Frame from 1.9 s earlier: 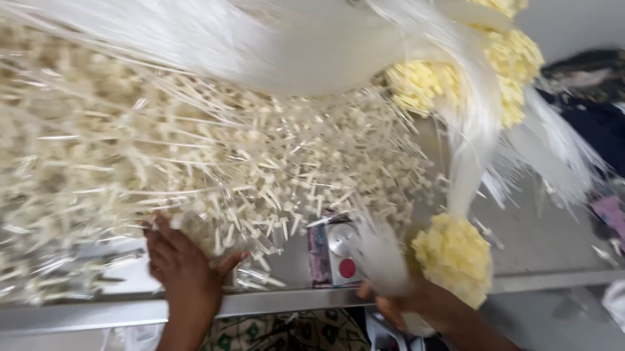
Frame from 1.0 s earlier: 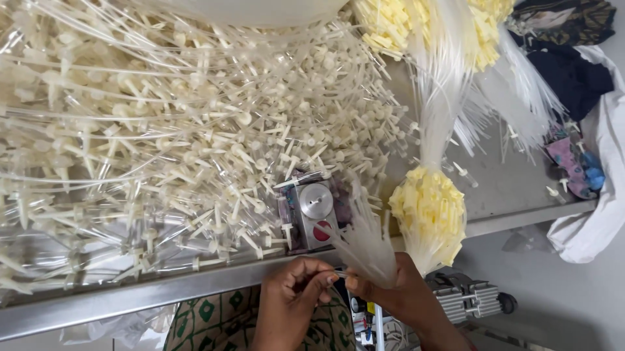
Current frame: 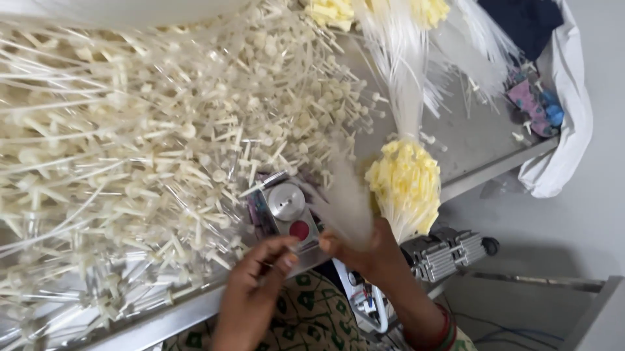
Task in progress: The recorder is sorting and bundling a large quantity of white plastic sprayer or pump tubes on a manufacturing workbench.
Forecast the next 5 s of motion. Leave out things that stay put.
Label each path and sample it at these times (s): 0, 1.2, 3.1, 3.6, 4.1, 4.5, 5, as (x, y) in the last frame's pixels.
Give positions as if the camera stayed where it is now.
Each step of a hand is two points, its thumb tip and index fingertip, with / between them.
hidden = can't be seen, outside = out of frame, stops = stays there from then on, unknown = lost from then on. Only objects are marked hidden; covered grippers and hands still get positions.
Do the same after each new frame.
bundle of translucent white tubes: (349, 214) (353, 239) (358, 226) (362, 178) (367, 136) (320, 208) (327, 204)
clear chamber with white spike: (290, 252) (314, 271) hidden hidden hidden hidden hidden
left hand: (289, 260)/(293, 243) (310, 277)/(314, 262) unknown
right hand: (326, 245)/(329, 238) (331, 271)/(331, 251) (350, 265)/(356, 256) unknown

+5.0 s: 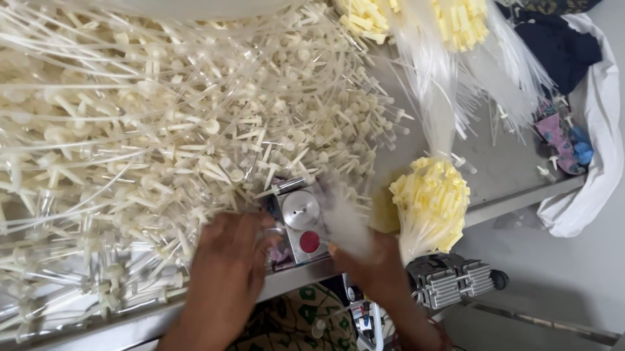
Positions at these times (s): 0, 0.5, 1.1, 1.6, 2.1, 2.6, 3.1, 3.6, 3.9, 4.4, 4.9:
bundle of translucent white tubes: (347, 226) (376, 234) (350, 248) (352, 228) (386, 228) (359, 247) (336, 234) (380, 233) (383, 235) (355, 275) (361, 222)
clear chamber with white spike: (270, 228) (318, 260) (318, 272) hidden hidden hidden hidden hidden hidden hidden hidden
clear chamber with white spike: hidden hidden hidden (237, 204) (328, 252) (328, 270) hidden hidden hidden hidden hidden
clear chamber with white spike: hidden hidden hidden hidden hidden hidden (227, 218) (325, 260) (327, 262) (313, 281) hidden
left hand: (266, 247)/(274, 223) (305, 270)/(318, 247) (314, 273)/(313, 267) (251, 231)/(248, 210) (320, 258)/(330, 243) (315, 277)/(322, 258) (235, 252)/(241, 223) (315, 269)/(326, 249) (317, 269)/(325, 254) (318, 279)/(322, 265) (245, 232)/(250, 204)
right hand: (332, 253)/(338, 241) (337, 259)/(336, 256) (331, 282)/(329, 254) (340, 248)/(346, 239) (346, 247)/(345, 245) (342, 272)/(340, 255) (338, 252)/(346, 233) (342, 258)/(342, 256) (342, 260)/(341, 258) (335, 275)/(335, 266) (338, 246)/(340, 236)

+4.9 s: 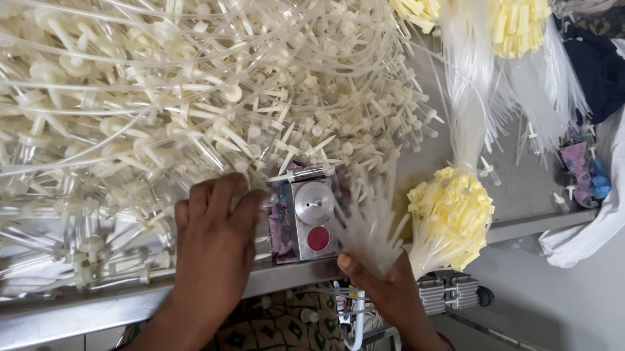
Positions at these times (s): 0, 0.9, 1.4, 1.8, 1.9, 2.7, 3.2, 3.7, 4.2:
bundle of translucent white tubes: (373, 239) (397, 257) (371, 266) (368, 232) (394, 244) (404, 255) (375, 263) (345, 244) (400, 254)
clear chamber with white spike: (252, 187) (328, 273) (329, 284) hidden hidden hidden hidden hidden hidden
clear chamber with white spike: hidden hidden hidden (269, 222) (308, 246) (332, 269) (326, 284) hidden hidden
clear chamber with white spike: hidden hidden hidden hidden hidden hidden hidden (266, 183) (334, 269)
left hand: (246, 228)/(259, 197) (311, 282)/(332, 263) (314, 282)/(318, 279) (258, 242)/(269, 215) (296, 265)/(311, 240) (318, 279)/(332, 259) (320, 282)/(326, 280) (266, 217)/(278, 194) (323, 276)/(335, 258)
right hand: (343, 261)/(345, 247) (349, 274)/(350, 267) (336, 297)/(339, 272) (344, 260)/(352, 246) (347, 262)/(353, 250) (351, 271)/(350, 266) (336, 295)/(338, 276) (335, 265)/(342, 241) (349, 267)/(346, 263)

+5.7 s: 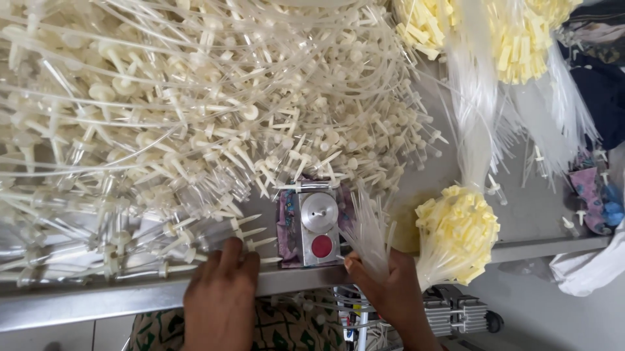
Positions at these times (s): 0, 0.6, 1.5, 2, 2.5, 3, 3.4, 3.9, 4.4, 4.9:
bundle of translucent white tubes: (370, 239) (367, 238) (391, 261) (366, 265) (368, 253) (388, 260) (393, 258) (389, 259) (375, 257) (373, 254)
clear chamber with white spike: hidden hidden (325, 276) (322, 293) hidden hidden hidden hidden hidden hidden
clear chamber with white spike: hidden hidden hidden hidden (257, 238) (327, 277) (328, 278) (324, 278) (324, 285) hidden
left hand: (243, 275)/(250, 259) (245, 271)/(244, 262) (321, 282)/(331, 267) (315, 297)/(322, 279) (278, 261)/(285, 241) (313, 285)/(318, 256) (320, 286)/(333, 269) (314, 291)/(327, 271) (308, 294)/(323, 269) (284, 273)/(305, 256)
right hand: (349, 265)/(353, 262) (343, 260)/(348, 256) (346, 279)/(343, 276) (338, 286)/(342, 269) (344, 272)/(352, 263) (346, 275)/(346, 268) (347, 278)/(344, 275) (345, 277)/(342, 277) (341, 281)/(340, 276) (343, 274)/(352, 259)

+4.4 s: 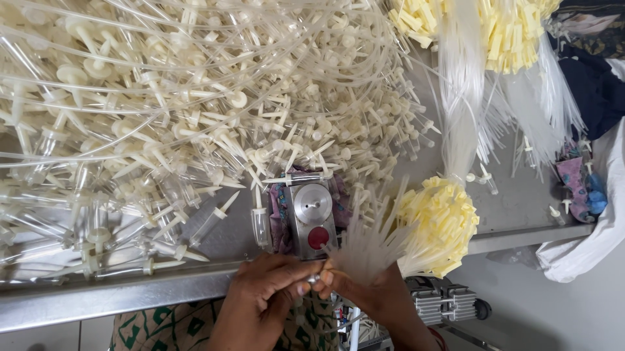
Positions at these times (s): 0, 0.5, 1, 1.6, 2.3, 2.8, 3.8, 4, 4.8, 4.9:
bundle of translucent white tubes: (367, 252) (365, 249) (387, 245) (341, 281) (375, 229) (391, 253) (363, 247) (395, 230) (361, 239) (342, 242)
clear chamber with white spike: (261, 222) (263, 219) (324, 265) (311, 291) hidden hidden hidden hidden hidden hidden
clear chamber with white spike: (209, 224) (209, 224) (209, 224) (209, 224) (289, 234) (326, 271) hidden hidden hidden hidden
clear chamber with white spike: hidden hidden hidden hidden hidden hidden hidden hidden (258, 206) (280, 225)
left hand: (297, 289)/(313, 264) (272, 267)/(294, 250) (314, 276)/(324, 254) (307, 290)/(313, 281) (280, 257)/(285, 233) (320, 278)/(330, 259) (346, 303)/(357, 273) (302, 285)/(318, 272) (260, 228)/(255, 194) (277, 239)/(283, 214)
right hand: (331, 276)/(331, 271) (333, 269)/(344, 252) (344, 264)/(348, 252) (319, 302)/(324, 291) (342, 255)/(344, 243) (345, 268)/(344, 266) (333, 282)/(335, 258) (360, 254)/(359, 248) (341, 259)/(345, 249) (340, 263)/(347, 244)

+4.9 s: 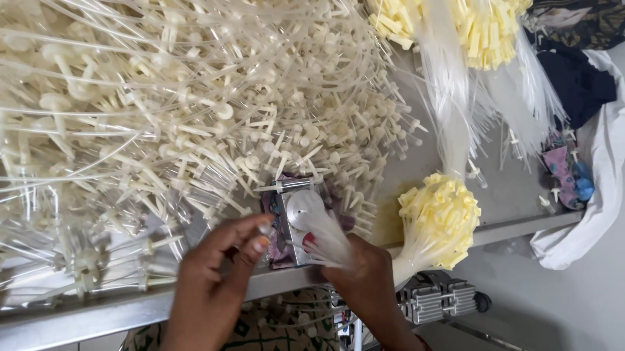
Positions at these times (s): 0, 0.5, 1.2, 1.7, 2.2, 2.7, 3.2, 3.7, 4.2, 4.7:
bundle of translucent white tubes: (330, 242) (385, 249) (352, 285) (342, 245) (387, 251) (367, 249) (383, 247) (382, 256) (366, 253) (378, 251)
clear chamber with white spike: (265, 231) (325, 268) (319, 288) hidden hidden hidden hidden hidden hidden hidden
clear chamber with white spike: hidden hidden hidden (280, 220) (328, 275) hidden hidden hidden hidden hidden
clear chamber with white spike: hidden hidden hidden hidden hidden hidden (300, 244) (323, 274) hidden hidden
left hand: (262, 245)/(266, 220) (319, 273)/(332, 259) (315, 290)/(318, 279) (272, 246)/(277, 222) (307, 284)/(328, 262) (305, 284)/(315, 276) (285, 269)/(288, 232) (306, 287)/(324, 260) (307, 284)/(311, 274) (288, 266)/(298, 249)
right hand: (329, 263)/(335, 244) (346, 270)/(346, 264) (335, 305)/(349, 281) (334, 266)/(339, 244) (344, 272)/(342, 270) (334, 287)/(342, 278) (345, 263)/(346, 254) (342, 275)/(338, 272) (331, 287)/(334, 277) (343, 270)/(343, 263)

